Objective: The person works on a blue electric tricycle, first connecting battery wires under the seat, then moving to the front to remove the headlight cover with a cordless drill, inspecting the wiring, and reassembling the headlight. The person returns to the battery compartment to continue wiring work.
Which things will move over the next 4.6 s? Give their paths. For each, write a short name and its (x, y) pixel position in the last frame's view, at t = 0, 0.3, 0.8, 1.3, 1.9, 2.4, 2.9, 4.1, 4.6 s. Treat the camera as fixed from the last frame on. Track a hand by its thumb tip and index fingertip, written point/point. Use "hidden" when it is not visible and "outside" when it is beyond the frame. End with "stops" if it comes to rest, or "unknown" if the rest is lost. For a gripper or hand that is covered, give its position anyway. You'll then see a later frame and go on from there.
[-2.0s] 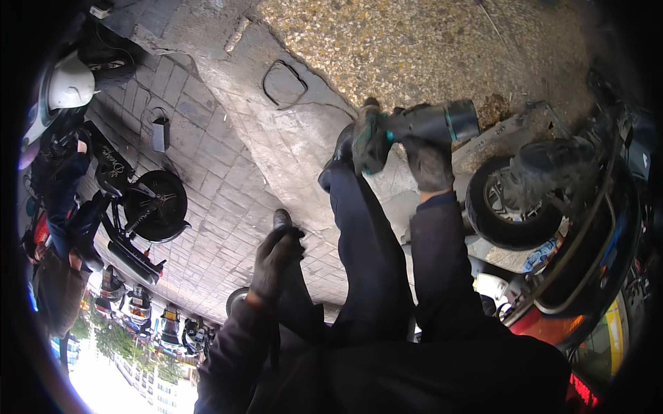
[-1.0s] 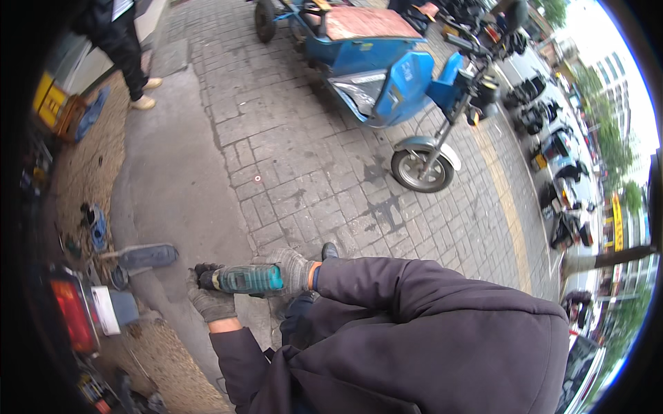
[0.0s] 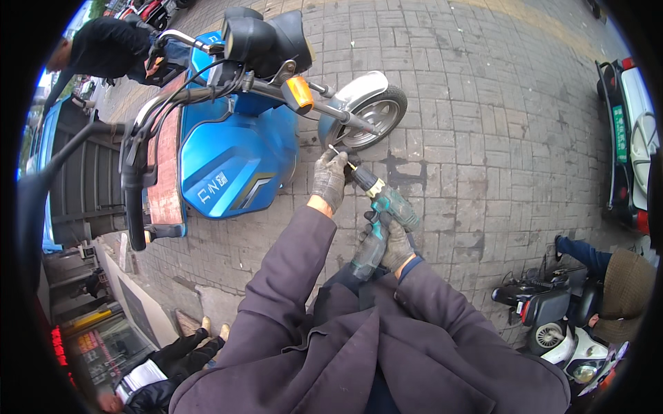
teal cordless drill: (385, 207) (368, 168) (342, 144) (339, 142) (333, 144) (337, 144) (406, 153) (311, 16) (291, 43)
left hand: (343, 154)/(348, 152) (329, 111)/(332, 103) (311, 86)/(320, 81) (308, 83)/(317, 79) (302, 81)/(314, 77) (300, 77)/(312, 80) (344, 105)/(348, 103) (316, 41)/(315, 42) (288, 59)/(291, 55)
right hand: (387, 214)/(370, 216) (353, 176)/(352, 175) (326, 153)/(327, 149) (324, 151)/(323, 145) (314, 156)/(316, 148) (322, 158)/(320, 150) (394, 161)/(399, 159) (321, 16)/(326, 18) (302, 37)/(305, 43)

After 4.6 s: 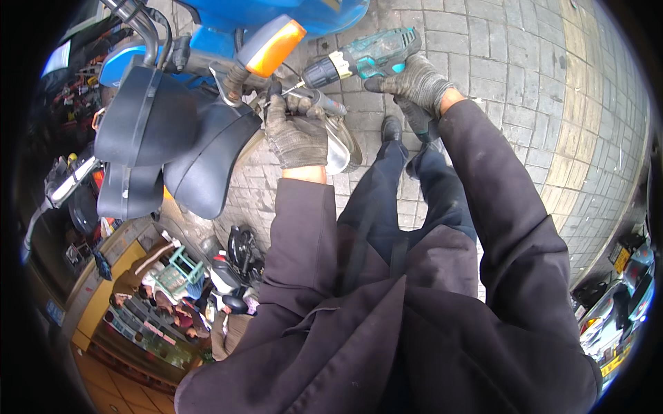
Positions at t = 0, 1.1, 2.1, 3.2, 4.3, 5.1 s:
teal cordless drill: (375, 56) (347, 40) (370, 26) (439, 76) (399, 154) (399, 154)
round headlight with black rim: (220, 171) (220, 171) (220, 171) (220, 171) (220, 171) (236, 191)
left hand: (271, 96)/(284, 97) (254, 108)/(265, 100) (253, 110)/(266, 95) (389, 91)/(391, 91) (233, 193)/(211, 190) (233, 211)/(210, 193)
right hand: (368, 87)/(382, 76) (351, 64)/(362, 58) (372, 54)/(370, 41) (429, 82)/(433, 81) (279, 135)/(254, 105) (288, 182)/(264, 166)

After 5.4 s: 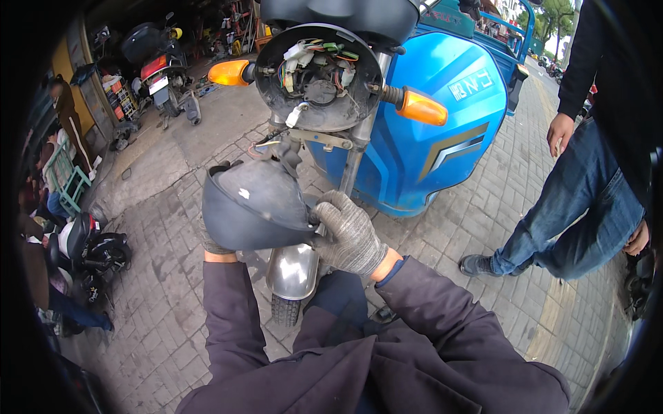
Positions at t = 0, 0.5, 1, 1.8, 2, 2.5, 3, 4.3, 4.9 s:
round headlight with black rim: (259, 205) (290, 214) (291, 212) (314, 219) stops
bundle of colored wires with connectors: (317, 60) (317, 60) (317, 60) (323, 55) (321, 56) (319, 53) (315, 54) (302, 71) (301, 65)
left hand: (235, 197)/(228, 168) (248, 205)/(256, 192) (245, 156)/(237, 139) (300, 68)/(295, 41) (297, 70)/(294, 48) (357, 62)/(342, 52) (350, 62)/(350, 67) (304, 89)/(306, 87) (302, 92)/(304, 88)
right hand: (314, 240)/(312, 213) (333, 230)/(329, 216) (334, 228)/(329, 212) (332, 154)/(330, 128) (331, 151)/(332, 119) (341, 118)/(350, 83) (337, 114)/(347, 79) (309, 96)/(327, 82) (321, 78)/(317, 75)

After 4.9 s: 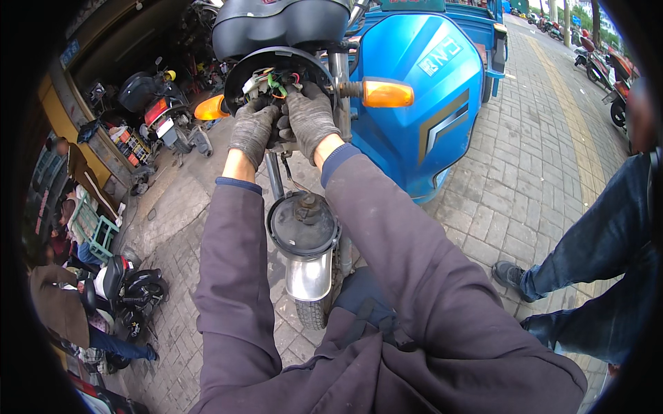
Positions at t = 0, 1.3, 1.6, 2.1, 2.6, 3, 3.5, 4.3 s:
bundle of colored wires with connectors: (272, 85) (281, 90) (276, 90) (277, 90) (282, 93) (281, 87) (282, 85) (280, 97)
left hand: (276, 109)/(279, 105) (273, 108)/(267, 92) (275, 111)/(270, 97) (281, 107)/(272, 90) (278, 108)/(271, 93) (276, 111)/(272, 92) (279, 108)/(272, 89) (272, 120)/(274, 102)
right hand: (289, 92)/(287, 90) (285, 129)/(272, 109) (284, 97)/(277, 94) (286, 88)/(280, 89) (290, 92)/(285, 90) (287, 90)/(281, 86) (282, 95)/(278, 92) (288, 108)/(288, 94)

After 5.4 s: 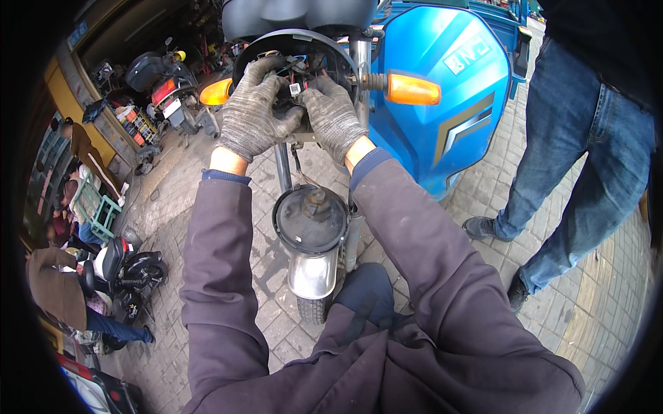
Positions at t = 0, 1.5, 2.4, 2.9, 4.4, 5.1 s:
left hand: (294, 107)/(284, 84) (280, 74)/(279, 50) (283, 72)/(282, 52) (284, 79)/(287, 58) (284, 74)/(284, 53) (289, 76)/(294, 52)
right hand: (300, 93)/(297, 94) (292, 80)/(311, 74) (291, 92)/(299, 87) (289, 95)/(294, 84) (290, 76)/(303, 53) (303, 75)/(311, 56)

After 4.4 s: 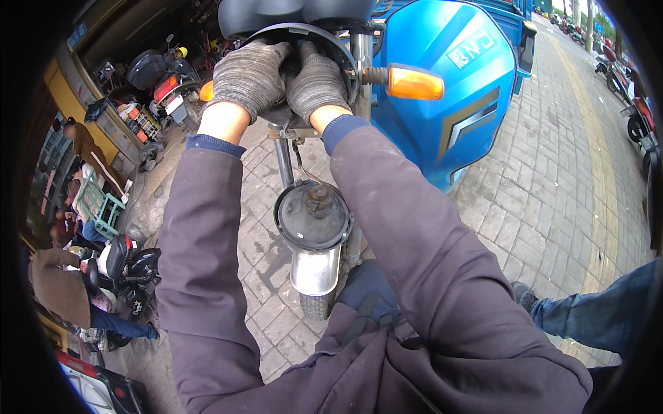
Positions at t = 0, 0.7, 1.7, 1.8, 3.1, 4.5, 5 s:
bundle of colored wires with connectors: (291, 64) (299, 66) (305, 73) (305, 62) (309, 77) (286, 77) hidden
left hand: (283, 70)/(282, 48) (288, 71)/(293, 47) (286, 75)/(294, 50) (286, 75)/(294, 50) (288, 77)/(294, 58) (260, 92)/(259, 74) unknown
right hand: (289, 71)/(303, 47) (302, 70)/(311, 51) (317, 87)/(317, 79) (308, 51)/(307, 59) (316, 99)/(325, 88) (314, 102)/(327, 75) (436, 206)/(435, 205)

